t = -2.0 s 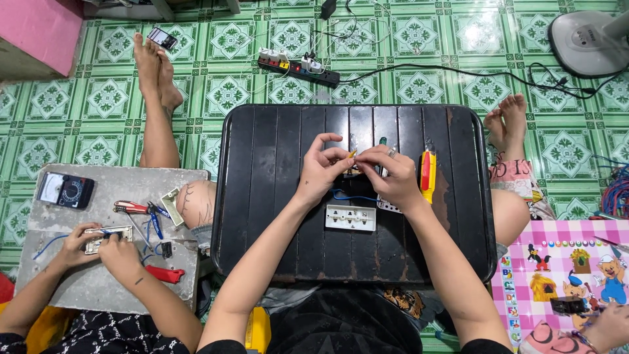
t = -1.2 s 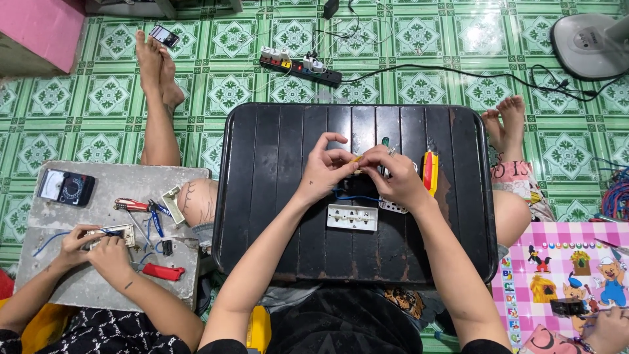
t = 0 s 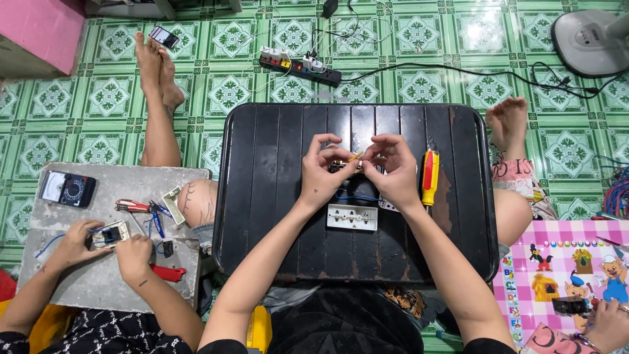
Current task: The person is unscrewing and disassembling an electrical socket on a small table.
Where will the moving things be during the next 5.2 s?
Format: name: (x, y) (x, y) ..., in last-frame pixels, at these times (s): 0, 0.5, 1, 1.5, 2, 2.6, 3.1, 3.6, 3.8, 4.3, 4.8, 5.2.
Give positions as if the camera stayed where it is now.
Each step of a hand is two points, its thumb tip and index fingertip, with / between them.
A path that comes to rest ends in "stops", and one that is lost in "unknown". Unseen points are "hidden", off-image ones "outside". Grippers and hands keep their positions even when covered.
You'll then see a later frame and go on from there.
right hand: (361, 161)/(373, 138) (366, 166)/(380, 135) (365, 163)/(383, 125) (367, 168)/(383, 123) (363, 162)/(379, 123) (365, 171)/(380, 119) (366, 169)/(389, 114) (364, 173)/(381, 130) (363, 171)/(377, 132) (365, 169)/(378, 122) (366, 160)/(389, 122) (364, 159)/(395, 116)

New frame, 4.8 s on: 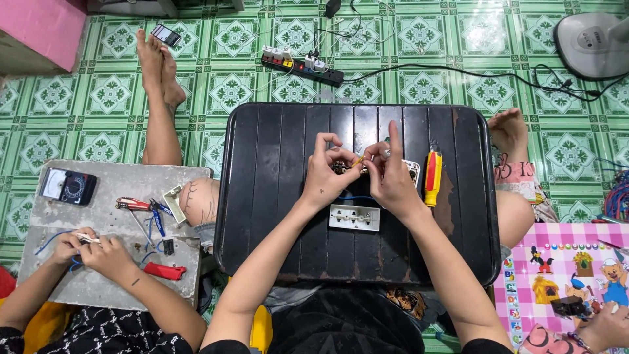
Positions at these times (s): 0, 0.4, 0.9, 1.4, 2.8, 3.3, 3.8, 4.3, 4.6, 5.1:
left hand: (361, 168)/(342, 147) (359, 168)/(339, 144) (361, 171)/(343, 141) (361, 175)/(345, 145) (357, 180)/(348, 155) (361, 179)/(355, 160) (361, 167)/(361, 155) (361, 166)/(364, 151) (358, 162)/(362, 156) (358, 163)/(363, 159)
right hand: (369, 160)/(392, 122) (367, 159)/(398, 116) (366, 169)/(380, 132) (366, 172)/(370, 140) (370, 173)/(371, 134) (371, 168)/(369, 170) (376, 165)/(374, 166) stops

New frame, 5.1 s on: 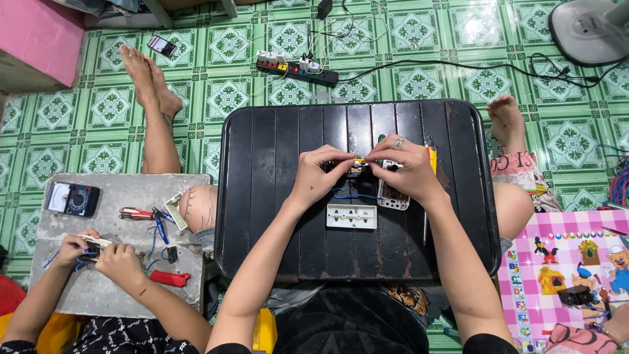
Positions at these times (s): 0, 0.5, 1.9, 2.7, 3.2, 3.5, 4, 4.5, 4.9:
left hand: (352, 161)/(356, 157) (354, 163)/(356, 156) (353, 173)/(354, 164) (353, 173)/(354, 163) (354, 173)/(356, 161) (356, 165)/(356, 163) (351, 158)/(347, 158) (347, 151)/(346, 156) (352, 158)/(350, 156)

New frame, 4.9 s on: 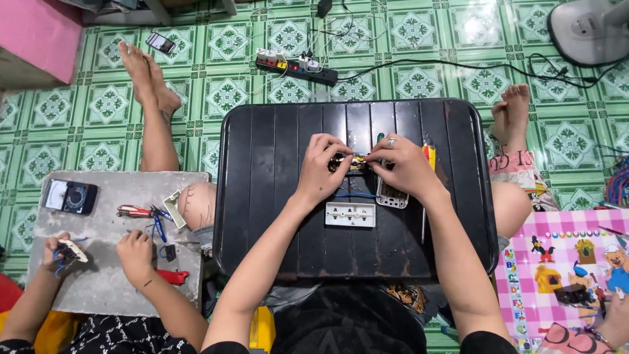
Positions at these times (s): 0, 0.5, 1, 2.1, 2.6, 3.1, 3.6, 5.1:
left hand: (352, 155)/(350, 154) (355, 171)/(353, 161) (354, 167)/(356, 159) stops

